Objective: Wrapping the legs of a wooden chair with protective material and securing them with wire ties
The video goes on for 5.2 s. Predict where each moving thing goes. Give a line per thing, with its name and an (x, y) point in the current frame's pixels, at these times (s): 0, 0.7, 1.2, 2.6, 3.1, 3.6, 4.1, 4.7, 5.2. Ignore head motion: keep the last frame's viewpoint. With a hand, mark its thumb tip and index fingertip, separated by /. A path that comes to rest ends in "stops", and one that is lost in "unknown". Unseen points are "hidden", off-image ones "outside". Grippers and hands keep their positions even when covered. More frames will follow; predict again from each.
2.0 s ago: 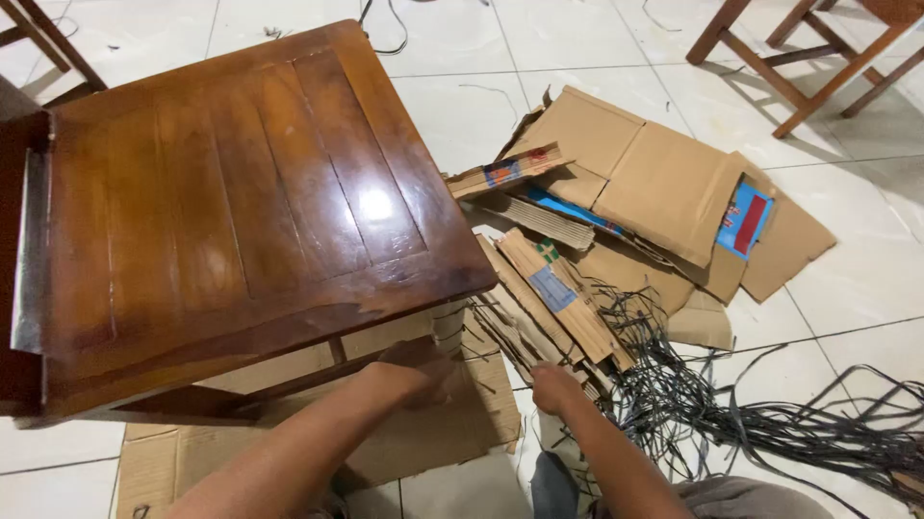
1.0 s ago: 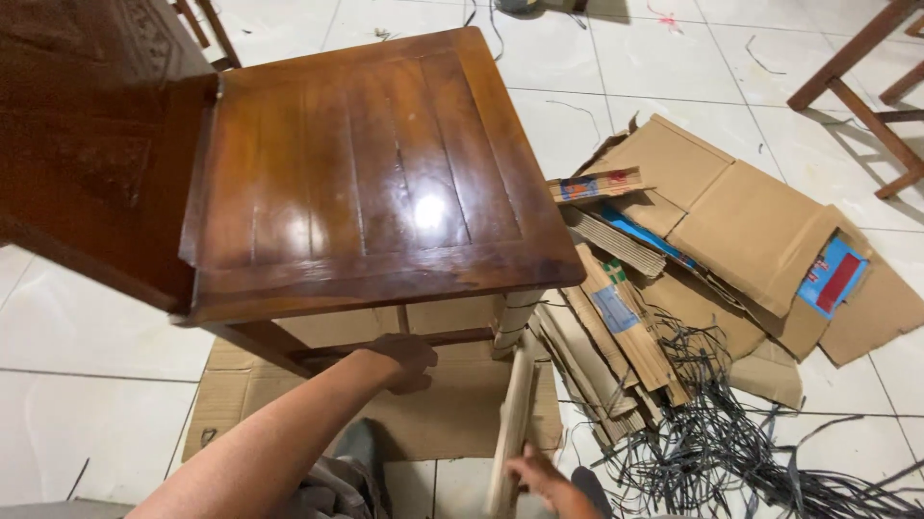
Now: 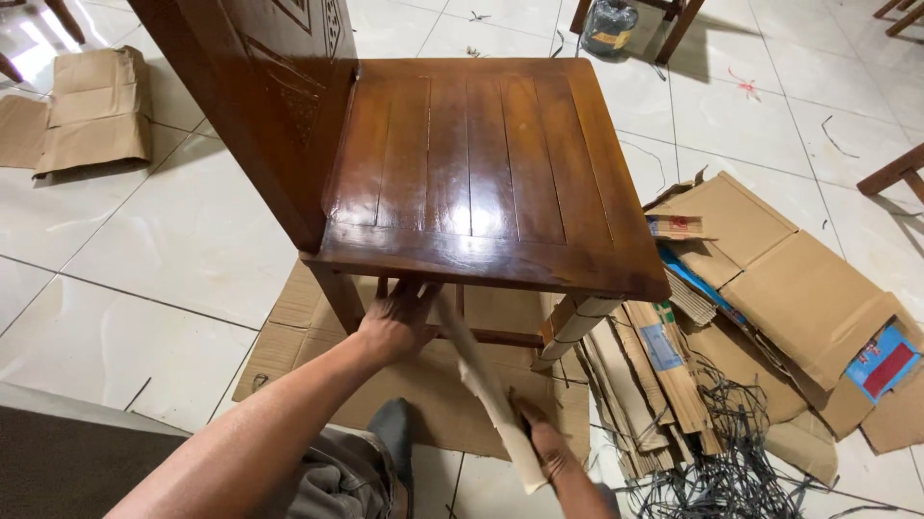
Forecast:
folded cardboard strip: (488, 389) (458, 370) (446, 360) (452, 333) (454, 339) (455, 338) (456, 329) stops
left hand: (441, 332)/(440, 274) (454, 387)/(449, 377) (410, 352)/(418, 351) (430, 332)/(428, 322) (409, 341)/(423, 321) (402, 309)/(412, 305) (452, 332)/(465, 316) (564, 388)/(558, 384) (563, 383)/(561, 379)
right hand: (517, 407)/(503, 394) (457, 405)/(445, 397) (486, 374)/(485, 356) (493, 341)/(492, 310) (492, 346)/(498, 321) (496, 351)/(498, 327) (500, 358)/(503, 330) (622, 481)/(624, 477) (636, 438)/(639, 429)

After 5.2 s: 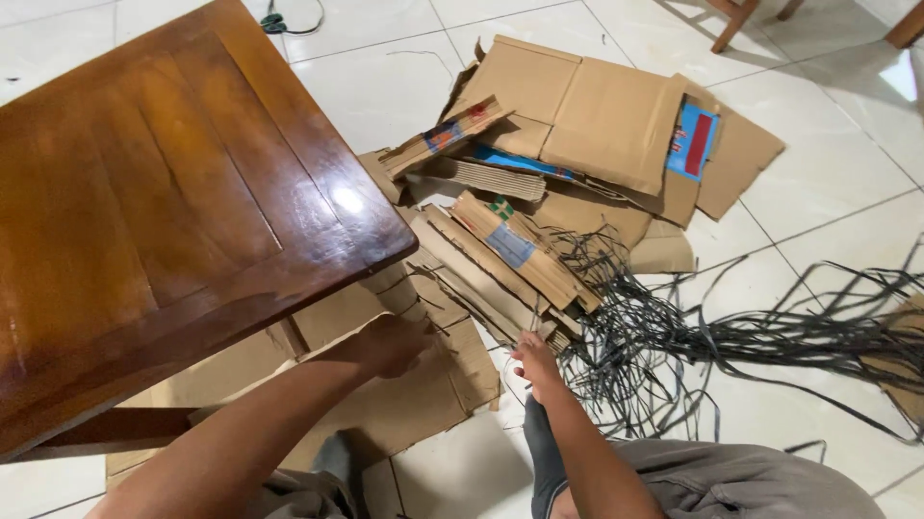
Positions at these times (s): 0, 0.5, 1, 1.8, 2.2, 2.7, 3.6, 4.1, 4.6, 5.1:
black wire tie: (533, 320) (410, 369) (381, 376) (296, 405) (232, 425) (225, 462) (274, 462) (281, 446) (374, 413) (401, 365)
left hand: (416, 359)/(414, 354) (388, 369)/(406, 348) (346, 379)/(338, 381) (277, 413)/(275, 411) (161, 467)/(165, 472) (222, 482)/(228, 494) (247, 501)/(254, 503) (246, 500)/(247, 497) (303, 445)/(296, 452) (324, 381)/(314, 355)
right hand: (521, 347)/(525, 333) (421, 385)/(413, 374) (402, 385)/(409, 386) (299, 411)/(298, 406) (281, 410)/(257, 408) (216, 483)/(201, 437) (281, 469)/(283, 462) (295, 447)/(314, 443) (368, 381)/(373, 394) (403, 366)/(403, 374)

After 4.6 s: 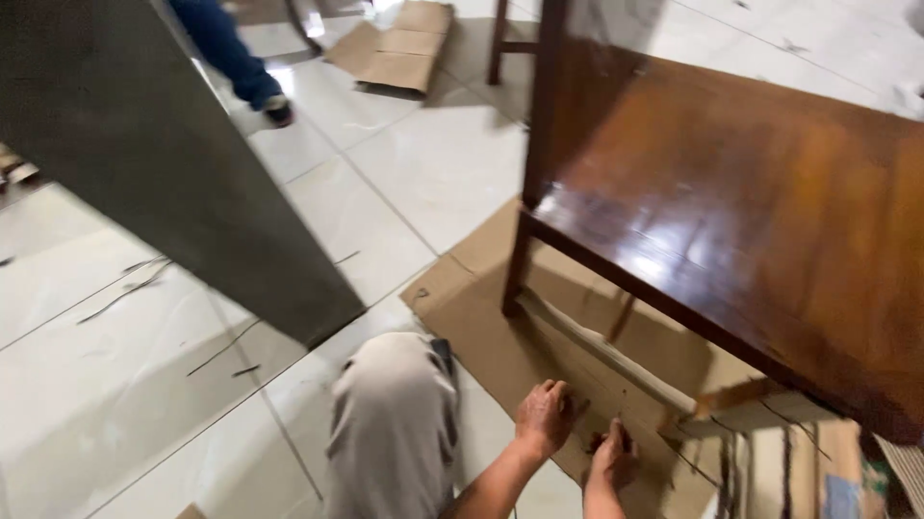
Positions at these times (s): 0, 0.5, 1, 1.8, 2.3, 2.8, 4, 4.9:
folded cardboard strip: (606, 352) (599, 351) (589, 359) (585, 359) (582, 361) (586, 356) stops
black wire tie: (595, 438) (649, 446) (621, 434) (632, 417) (650, 410) (649, 407) (669, 396) (666, 396)
left hand: (584, 405)/(571, 400) (639, 397)/(657, 378) (643, 385)/(644, 374) (664, 383)/(653, 380) (667, 384)/(656, 381) (669, 380)/(668, 381) (681, 395)/(676, 391) (673, 395)/(683, 391)
right hand: (624, 422)/(609, 429) (652, 450)/(639, 451) (650, 415)/(635, 411) (657, 404)/(644, 402) (643, 421)/(629, 411) (630, 426)/(620, 417) (680, 383)/(667, 387) (679, 401)/(684, 392)

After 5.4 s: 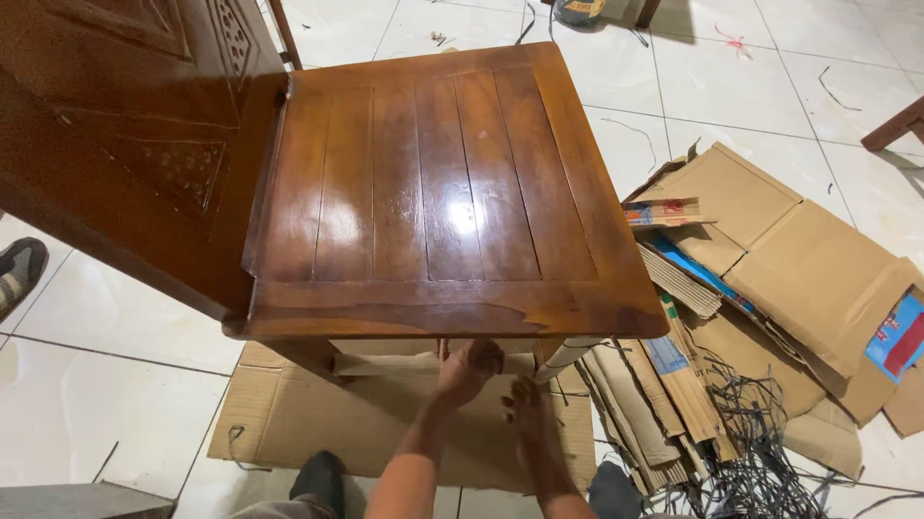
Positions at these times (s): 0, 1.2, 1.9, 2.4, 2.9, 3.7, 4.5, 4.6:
right hand: (514, 394)/(514, 379) (496, 396)/(491, 387) (503, 385)/(494, 382) (503, 395)/(499, 393) (504, 383)/(506, 375) (509, 374)/(518, 370) (507, 375)/(499, 384) (509, 375)/(497, 378)

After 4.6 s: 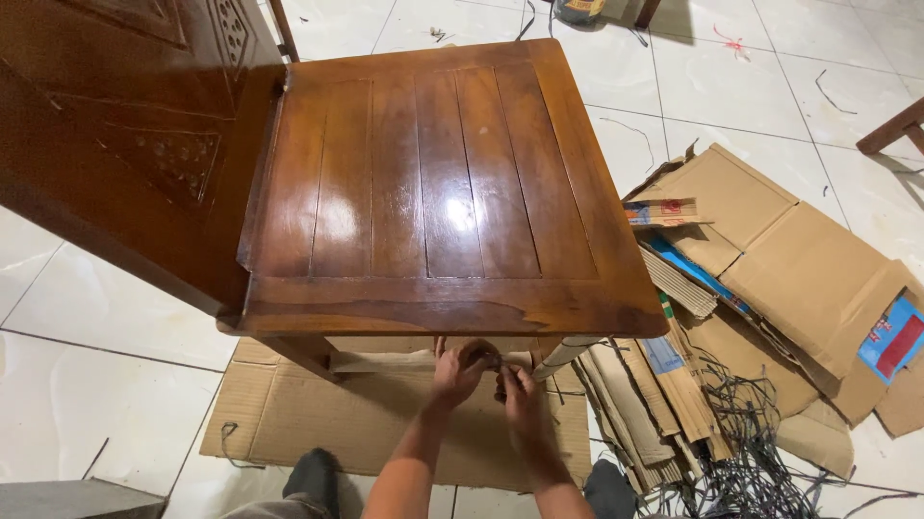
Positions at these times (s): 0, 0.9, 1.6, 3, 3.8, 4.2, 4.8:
right hand: (506, 371)/(494, 375) (508, 384)/(501, 381) (496, 401)/(492, 380) (503, 371)/(502, 368) (502, 368)/(506, 363) (500, 371)/(501, 362) (498, 374)/(500, 363)

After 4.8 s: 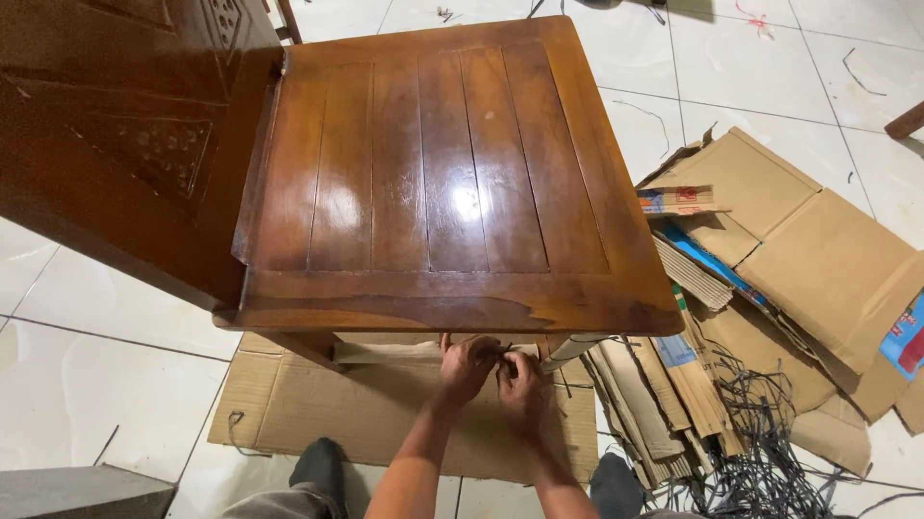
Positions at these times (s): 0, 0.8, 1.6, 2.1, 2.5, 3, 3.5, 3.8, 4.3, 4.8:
left hand: (500, 354)/(498, 353) (498, 355)/(495, 352) (499, 361)/(498, 356) (499, 359)/(494, 357) (494, 356)/(491, 354) (493, 355)/(492, 353) (500, 355)/(495, 356) (498, 355)/(495, 352) (496, 365)/(499, 356) (502, 459)/(503, 462)
right hand: (503, 367)/(506, 356) (506, 367)/(503, 359) (506, 369)/(501, 366) (504, 371)/(501, 364) (510, 378)/(506, 375) (505, 382)/(504, 384) (503, 383)/(504, 389) (502, 392)/(501, 395) (503, 410)/(502, 410) (528, 433)/(533, 430)

